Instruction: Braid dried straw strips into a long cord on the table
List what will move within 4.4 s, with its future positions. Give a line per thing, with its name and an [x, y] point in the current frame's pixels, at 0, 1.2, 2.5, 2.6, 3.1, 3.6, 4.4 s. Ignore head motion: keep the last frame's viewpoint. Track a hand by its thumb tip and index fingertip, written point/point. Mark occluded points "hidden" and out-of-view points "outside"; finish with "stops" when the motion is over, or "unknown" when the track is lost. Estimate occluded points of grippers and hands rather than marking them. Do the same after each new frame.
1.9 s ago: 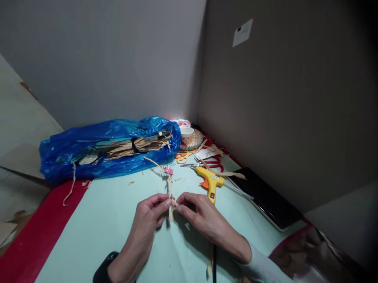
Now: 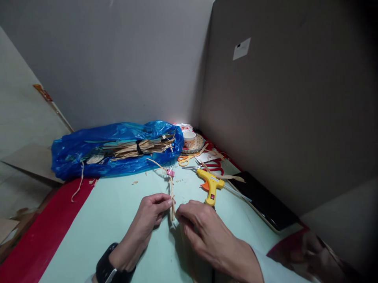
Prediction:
left hand: [193, 198]/[190, 202] [196, 202]/[193, 201] [195, 200]/[193, 206] [195, 200]/[193, 202] [194, 204]/[190, 211] [194, 202]/[189, 210] [189, 201]/[186, 202]
right hand: [202, 219]/[202, 228] [187, 201]/[192, 214] [192, 203]/[193, 216] [192, 205]/[187, 214] [196, 209]/[197, 211] [195, 211]/[196, 220] [186, 203]/[189, 214]

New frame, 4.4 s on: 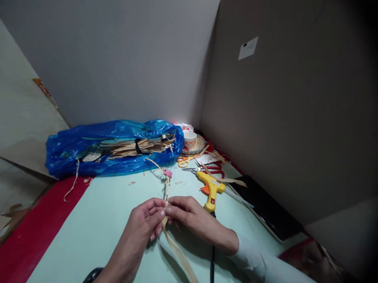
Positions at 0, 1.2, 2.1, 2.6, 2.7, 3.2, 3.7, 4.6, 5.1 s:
left hand: [187, 205]/[184, 205] [192, 222]/[196, 234] [192, 213]/[188, 218] [192, 215]/[188, 223] [193, 213]/[190, 222] [194, 213]/[195, 216] [195, 213]/[192, 227] [194, 207]/[186, 218] [196, 211]/[188, 222]
right hand: [183, 206]/[186, 219] [188, 208]/[187, 227] [199, 212]/[197, 220] [195, 231]/[194, 241] [193, 234]/[192, 240] [190, 213]/[189, 217] [190, 218]/[193, 223] [187, 219]/[192, 213] [200, 215]/[196, 220]

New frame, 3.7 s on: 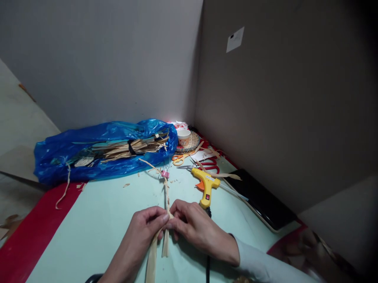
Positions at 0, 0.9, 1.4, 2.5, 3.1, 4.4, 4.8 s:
braided straw cord: [167, 200] [165, 198] [165, 199] [163, 196] [160, 198] [164, 195] [164, 195]
flat dried straw strip: [226, 175] [226, 175] [226, 175] [208, 161] [167, 221] [165, 213] [179, 260]
left hand: [189, 212]/[187, 226] [189, 207]/[181, 218] [191, 210]/[183, 222] [186, 204]/[184, 215] [184, 202]/[180, 209] [186, 206]/[185, 208] [187, 207]/[186, 207]
right hand: [184, 218]/[188, 223] [181, 219]/[187, 213] [194, 214]/[191, 219] [230, 163]/[228, 169] [192, 218]/[200, 237] [186, 204]/[193, 224] [182, 202]/[189, 217]

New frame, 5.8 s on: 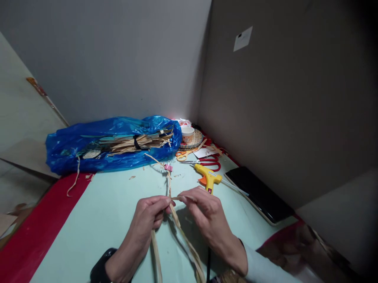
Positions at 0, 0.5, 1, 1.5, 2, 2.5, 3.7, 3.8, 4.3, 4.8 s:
braided straw cord: [169, 189] [169, 191] [167, 193] [168, 193] [167, 190] [168, 190] [168, 197] [168, 197] [166, 199] [164, 197]
flat dried straw strip: [189, 245] [193, 255] [197, 264] [194, 261] [195, 258] [200, 255] hidden hidden hidden hidden
left hand: [188, 196]/[188, 210] [192, 201]/[195, 207] [187, 204]/[189, 204] [183, 206]/[185, 213] [181, 206]/[184, 213] [187, 224]/[195, 212] [189, 205]/[182, 217] [190, 206]/[182, 217] [187, 204]/[182, 217] [188, 209]/[183, 217]
right hand: [202, 197]/[196, 204] [189, 226]/[183, 229] [184, 206]/[185, 213] [185, 204]/[189, 218] [185, 203]/[191, 220] [184, 201]/[180, 215] [193, 210]/[195, 219] [194, 210]/[196, 220] [192, 226]/[181, 224] [186, 206]/[186, 219]

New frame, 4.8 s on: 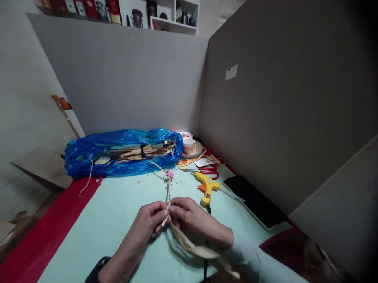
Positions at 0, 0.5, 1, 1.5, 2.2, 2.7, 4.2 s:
left hand: [189, 207]/[185, 215] [187, 210]/[185, 225] [191, 228]/[197, 216] [195, 208]/[194, 213] [186, 213]/[190, 224] [195, 207]/[186, 218] [192, 213]/[194, 227]
right hand: [188, 205]/[188, 218] [192, 211]/[189, 219] [194, 210]/[207, 220] [193, 210]/[191, 225] [193, 214]/[189, 224] [194, 213]/[192, 221] [191, 207]/[196, 223]

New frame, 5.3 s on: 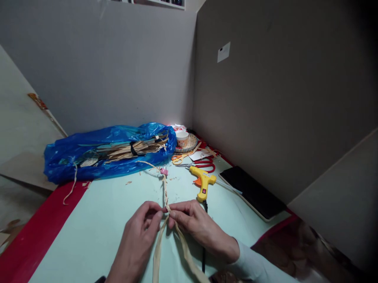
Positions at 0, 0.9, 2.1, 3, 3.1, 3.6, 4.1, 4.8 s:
braided straw cord: [165, 195] [165, 200] [168, 197] [171, 195] [171, 195] [171, 196] [170, 201] [169, 201]
left hand: [180, 211]/[179, 217] [189, 216]/[183, 227] [185, 219]/[184, 230] [175, 214]/[175, 230] [182, 207]/[183, 212] [189, 204]/[187, 209] [193, 216]/[188, 220] [193, 221]/[185, 227]
right hand: [185, 211]/[187, 230] [192, 223]/[191, 233] [187, 217]/[187, 233] [190, 215]/[191, 230] [190, 217]/[194, 233] [190, 218]/[191, 234] [192, 221]/[188, 217] [194, 225]/[192, 237]

